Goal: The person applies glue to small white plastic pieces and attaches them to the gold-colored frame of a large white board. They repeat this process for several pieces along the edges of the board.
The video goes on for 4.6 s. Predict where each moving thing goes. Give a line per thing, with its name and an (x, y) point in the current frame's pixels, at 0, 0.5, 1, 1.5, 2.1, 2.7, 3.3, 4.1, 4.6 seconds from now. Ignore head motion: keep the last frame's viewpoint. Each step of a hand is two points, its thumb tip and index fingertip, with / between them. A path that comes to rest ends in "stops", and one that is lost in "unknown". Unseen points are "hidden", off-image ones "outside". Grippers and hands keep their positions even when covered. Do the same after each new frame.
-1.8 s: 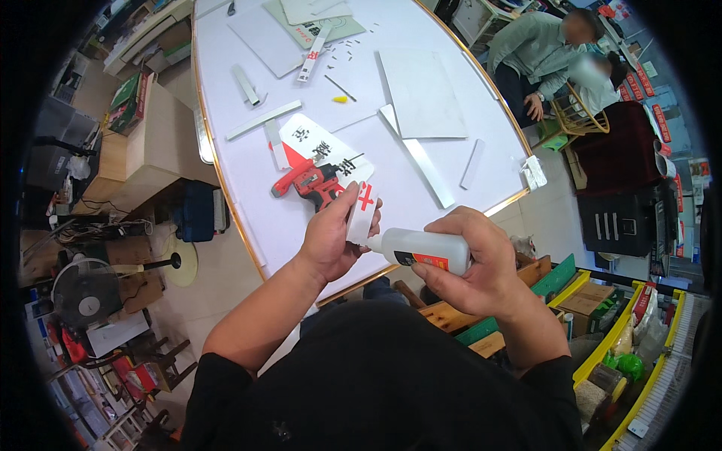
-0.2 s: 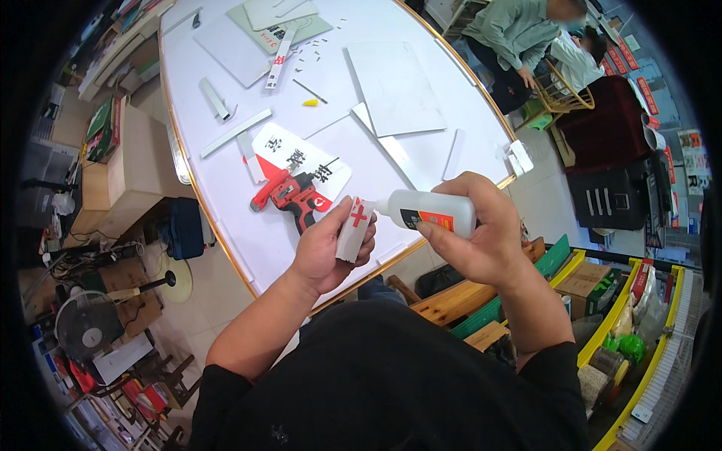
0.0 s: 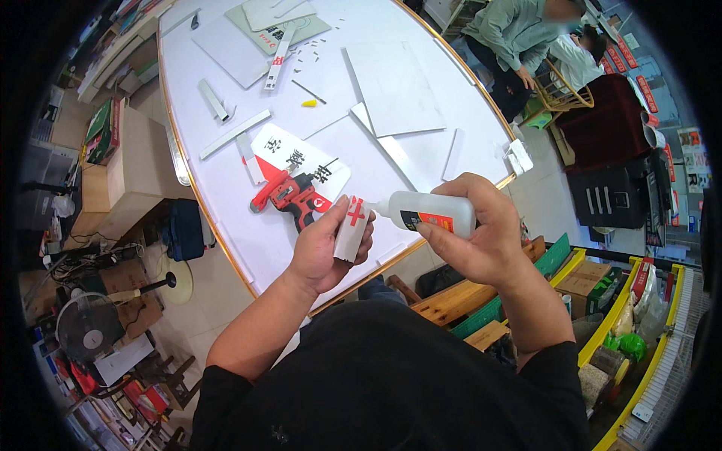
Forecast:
glue bottle with orange and black label: (430, 214) (416, 243) (409, 243) (412, 239) (438, 213) (435, 212) (439, 207) (428, 216) (433, 217)
small white plastic piece with red marking: (352, 228) (348, 219) (344, 218) (341, 216) (344, 222) (352, 220) (353, 212) stops
left hand: (341, 194)/(371, 217) (333, 187)/(367, 205) (329, 186)/(362, 204) (324, 183)/(357, 201) (334, 192)/(354, 205) (341, 194)/(358, 205) (345, 207)/(355, 186) (352, 218)/(350, 186) (346, 205)/(350, 181)
right hand: (424, 229)/(438, 198) (414, 259)/(422, 227) (410, 258)/(417, 224) (412, 256)/(419, 222) (431, 226)/(440, 199) (428, 228)/(439, 199) (430, 224)/(444, 195) (421, 231)/(440, 198) (426, 236)/(445, 198)

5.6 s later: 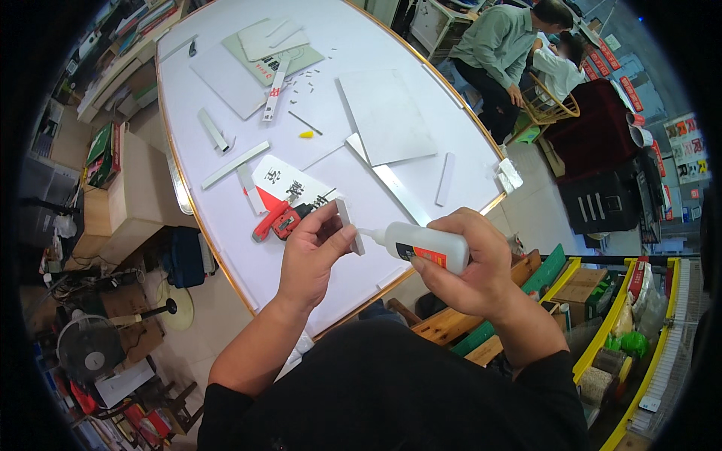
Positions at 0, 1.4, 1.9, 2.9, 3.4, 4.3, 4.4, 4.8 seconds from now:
glue bottle with orange and black label: (425, 247) (408, 245) (423, 233) (363, 254) (373, 259) (382, 249) (384, 246) (395, 237)
small white plastic piece with red marking: (351, 227) (344, 228) (325, 212) (326, 214) (325, 214) (341, 221) (341, 221) (335, 218)
left hand: (349, 228)/(344, 203) (343, 239)/(338, 209) (328, 214)/(315, 194) (330, 211)/(307, 198) (331, 215)/(303, 196) (336, 237)/(326, 192) (336, 236)/(325, 191) (332, 232)/(320, 187)
right hand: (420, 263)/(432, 231) (409, 256)/(420, 225) (418, 250)/(433, 222) (372, 261)/(372, 237) (378, 265)/(383, 239) (381, 258)/(389, 232) (382, 257)/(391, 229) (393, 247)/(406, 219)

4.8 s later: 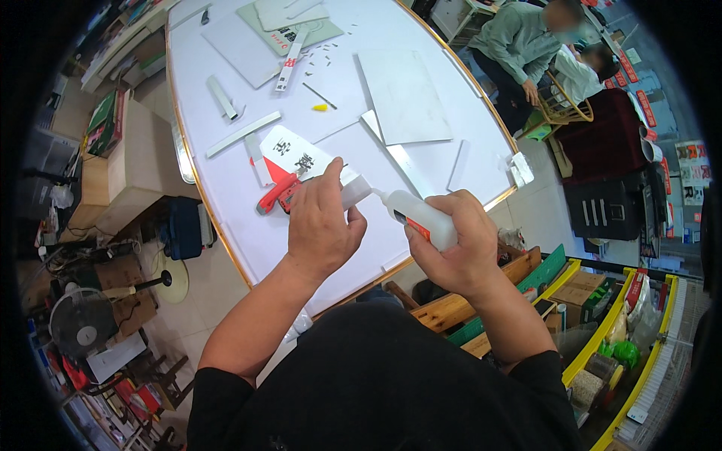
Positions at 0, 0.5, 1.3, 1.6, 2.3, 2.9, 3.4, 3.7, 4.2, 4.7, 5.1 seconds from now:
glue bottle with orange and black label: (421, 219) (417, 222) (445, 199) (448, 189) (441, 155) stops
small white plastic piece with red marking: (351, 194) (351, 195) (340, 198) (324, 207) (366, 199) (461, 200) (465, 203) (463, 206) (467, 209) stops
left hand: (346, 208)/(338, 160) (343, 210)/(341, 159) (331, 211)/(327, 159) (324, 216)/(309, 171) (365, 201)/(369, 181) (459, 208)/(460, 190) (459, 210)/(466, 194) (459, 212)/(465, 197) (461, 216)/(466, 203) stops
right hand: (412, 230)/(430, 201) (409, 236)/(424, 205) (439, 213)/(446, 192) (441, 191)/(443, 176) (434, 162)/(446, 149) (491, 227)/(491, 227) (486, 222)/(493, 205) (482, 216)/(481, 211) stops

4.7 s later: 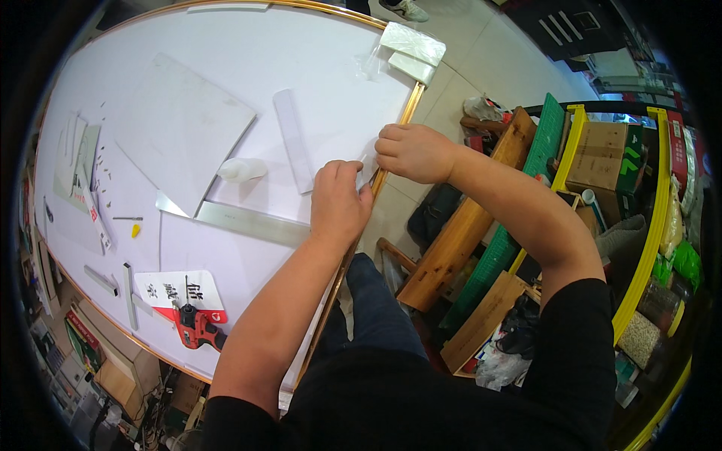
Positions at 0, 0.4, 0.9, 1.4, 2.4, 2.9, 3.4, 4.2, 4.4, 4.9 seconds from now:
left hand: (364, 186)/(359, 165) (364, 184)/(360, 165) (365, 182)/(362, 164) (369, 210)/(351, 170) (366, 204)/(358, 182) (366, 203)/(359, 177) (367, 200)/(362, 177) (311, 309)/(300, 289) (268, 361)/(251, 348) (294, 403)/(281, 400)
right hand: (392, 166)/(390, 160) (392, 166)/(394, 160) (389, 160)/(374, 149) (387, 159)/(369, 145) (391, 159)/(401, 125) (361, 168)/(368, 169) (364, 167)/(371, 171) (367, 156)/(366, 173) (357, 165)/(364, 173) (379, 150)/(382, 162)

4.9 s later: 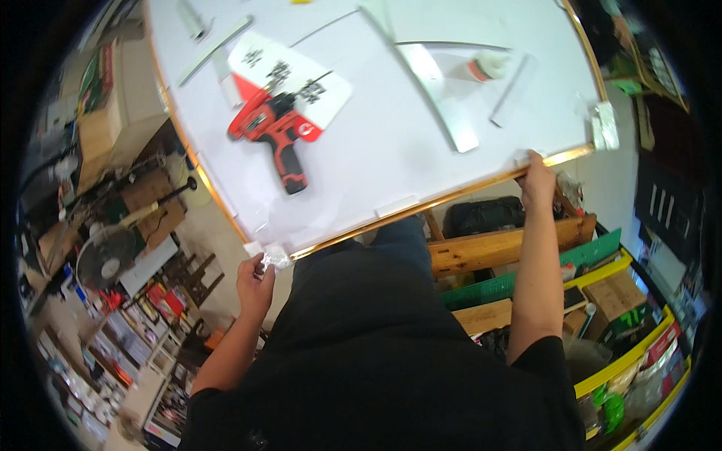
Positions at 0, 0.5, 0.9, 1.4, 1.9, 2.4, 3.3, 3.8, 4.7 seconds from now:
left hand: (270, 269)/(259, 256) (246, 260)/(234, 257) (240, 249)/(226, 245) (250, 204)/(236, 194) (304, 171)/(282, 162) (470, 128)/(447, 91) (543, 16)/(518, 4) (535, 14)/(517, 6) (547, 26)/(535, 7)
right hand: (530, 149)/(521, 156) (560, 155)/(532, 152) (554, 155)/(521, 146) (562, 190)/(543, 192) (566, 165)/(563, 182) (583, 185)/(583, 193) (647, 176)/(646, 180) (645, 131)/(643, 133) outside

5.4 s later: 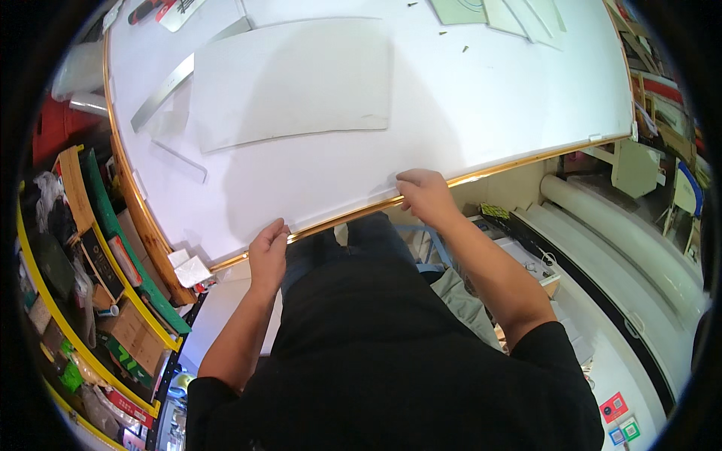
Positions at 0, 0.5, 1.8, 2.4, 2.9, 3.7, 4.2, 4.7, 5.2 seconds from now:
red and black cordless drill: (147, 7) (147, 7) (147, 7) (147, 7) (147, 7) outside (117, 65) (197, 167) (337, 127)
left hand: (282, 233)/(281, 221) (286, 238)/(286, 222) (285, 224)/(285, 229) (249, 233)/(242, 208) (268, 264)/(274, 261) (275, 322)/(265, 317) (211, 233)/(153, 213) (222, 181)/(214, 151) (336, 199)/(333, 147)
right hand: (399, 183)/(397, 180) (395, 186)/(401, 180) (394, 185)/(405, 178) (380, 112)/(385, 106) (226, 11)/(239, 7) outside (215, 18)/(228, 50) (346, 123)/(342, 93) (303, 207)/(373, 71)

